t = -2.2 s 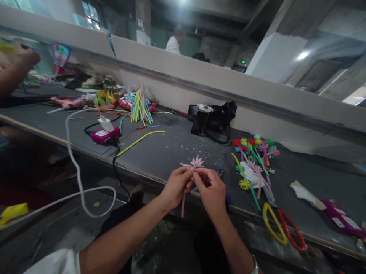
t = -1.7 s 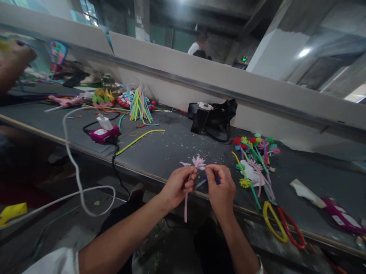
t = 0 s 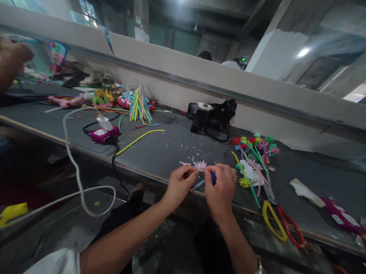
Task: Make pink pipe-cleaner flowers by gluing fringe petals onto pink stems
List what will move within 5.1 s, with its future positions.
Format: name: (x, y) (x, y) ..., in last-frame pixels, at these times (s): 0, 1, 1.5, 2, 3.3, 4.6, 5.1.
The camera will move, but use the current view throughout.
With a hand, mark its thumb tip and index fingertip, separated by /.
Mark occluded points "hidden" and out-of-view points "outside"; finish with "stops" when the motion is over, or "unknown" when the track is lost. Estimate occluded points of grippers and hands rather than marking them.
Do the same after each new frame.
pink pipe-cleaner flower with stem: (198, 167) (198, 165) (198, 168) (201, 170) (183, 161) (191, 164) (191, 164)
blue hot glue gun: (214, 178) (214, 178) (214, 178) (214, 178) (234, 170) (215, 182) (215, 182)
left hand: (200, 172)/(199, 177) (200, 168)/(198, 171) (201, 168)/(202, 172) (203, 169)/(204, 178) (186, 158)/(186, 162) (194, 163)/(193, 169) (194, 164)/(193, 170)
right hand: (207, 169)/(207, 170) (214, 176)/(214, 172) (215, 176)/(213, 180) (204, 174)/(202, 172) (232, 175)/(237, 166) (206, 184)/(209, 186) (206, 183)/(209, 186)

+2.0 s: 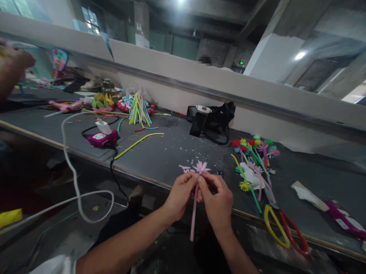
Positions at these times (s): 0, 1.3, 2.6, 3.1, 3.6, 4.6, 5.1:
pink pipe-cleaner flower with stem: (200, 174) (181, 165) (189, 168) (190, 168) (188, 168) (188, 169) (184, 167)
blue hot glue gun: (217, 183) (233, 174) (213, 187) stops
left hand: (202, 173)/(202, 182) (184, 162)/(184, 166) (193, 167)/(192, 173) (193, 168)/(192, 174) (191, 167)/(191, 172) (191, 168)/(193, 173) (186, 165)/(188, 168)
right hand: (202, 178)/(201, 176) (231, 179)/(237, 169) (205, 188)/(208, 191) (205, 188)/(208, 190) (205, 188)/(209, 191) (205, 187)/(210, 191) (211, 188)/(216, 182)

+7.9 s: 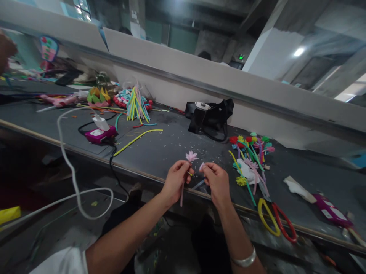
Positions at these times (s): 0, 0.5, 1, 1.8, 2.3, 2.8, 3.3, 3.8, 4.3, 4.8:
pink pipe-cleaner flower with stem: (189, 163) (194, 164) (194, 166) (200, 169) stops
small pink fringe petal: (202, 167) (195, 169) (197, 173) hidden hidden hidden hidden hidden hidden hidden
left hand: (192, 163)/(192, 166) (197, 164)/(195, 169) (198, 167)/(195, 171) (202, 170)/(200, 176) (202, 171)/(199, 175) (203, 173)/(200, 177) (204, 174)/(201, 179) (200, 170)/(199, 175) (199, 170)/(197, 176) (200, 171)/(202, 176)
right hand: (204, 166)/(201, 167) (197, 170)/(195, 171) (201, 172)/(199, 173) (205, 171)/(204, 171) (209, 171)/(207, 170) (209, 172)/(207, 172) (210, 171)/(208, 173) (217, 175)/(212, 172) (203, 175)/(202, 174) (209, 173)/(207, 174)

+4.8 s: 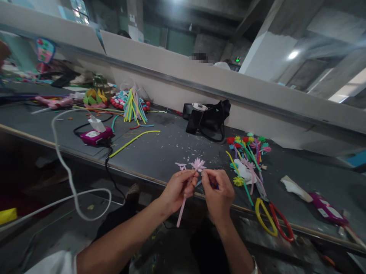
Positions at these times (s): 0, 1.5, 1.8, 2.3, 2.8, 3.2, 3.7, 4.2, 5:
pink pipe-cleaner flower with stem: (195, 171) (199, 172) (198, 172) (197, 172) (194, 171) (186, 164) (176, 160) (178, 163) (185, 164)
small pink fringe petal: hidden hidden hidden hidden hidden hidden (184, 169) (190, 165) (196, 167)
left hand: (197, 172)/(199, 176) (200, 174)/(197, 180) (199, 173)/(196, 180) (198, 171)/(201, 177) (197, 169)/(197, 174) (189, 163)/(189, 168) (178, 161)/(177, 166) (181, 162)/(181, 167) (188, 163)/(188, 167)
right hand: (205, 174)/(204, 175) (207, 173)/(207, 177) (207, 173)/(206, 177) (212, 174)/(210, 171) (205, 178)/(203, 181) (208, 172)/(206, 172) (189, 172)/(187, 170) (193, 169)/(192, 170) (201, 168)/(197, 167)

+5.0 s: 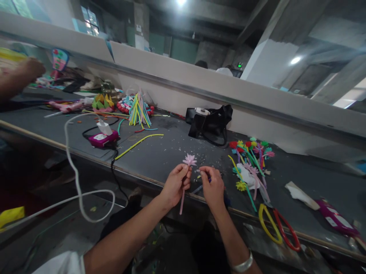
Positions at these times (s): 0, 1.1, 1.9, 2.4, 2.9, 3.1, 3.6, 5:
blue hot glue gun: (224, 193) (213, 183) (224, 184) (219, 188) (216, 188) (215, 187) (215, 188) (216, 182)
small pink fringe petal: (198, 170) (187, 176) (188, 178) (187, 177) (189, 179) stops
right hand: (203, 171)/(200, 171) (214, 189)/(217, 179) (217, 185)/(214, 183) (210, 193)/(208, 190) (208, 193)/(205, 192) (207, 193)/(205, 191) (206, 193)/(206, 189) (215, 184)/(220, 177)

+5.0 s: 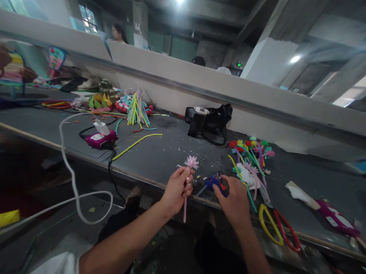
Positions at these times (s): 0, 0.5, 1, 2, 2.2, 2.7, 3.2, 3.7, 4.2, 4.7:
pink pipe-cleaner flower with stem: (190, 169) (196, 173) (199, 175) (202, 177) (203, 177) (204, 181) (223, 202) (243, 215) (248, 228) (252, 231)
small pink fringe petal: (188, 180) (194, 184) (205, 176) hidden hidden hidden hidden hidden hidden hidden
left hand: (193, 167)/(191, 173) (199, 172)/(196, 179) (201, 175)/(199, 181) (206, 179)/(202, 186) (204, 178)/(202, 185) (207, 185)/(204, 187) (229, 219)/(221, 213) (224, 213)/(218, 192) (241, 217)/(252, 213) (225, 202)/(227, 208)
right hand: (215, 185)/(219, 177) (197, 185)/(195, 185) (210, 179)/(208, 179) (212, 177)/(211, 180) (212, 177)/(213, 179) (224, 197)/(220, 194) (221, 233)/(218, 214) (245, 229)/(237, 225) (251, 245)/(245, 246) (258, 247)/(250, 250)

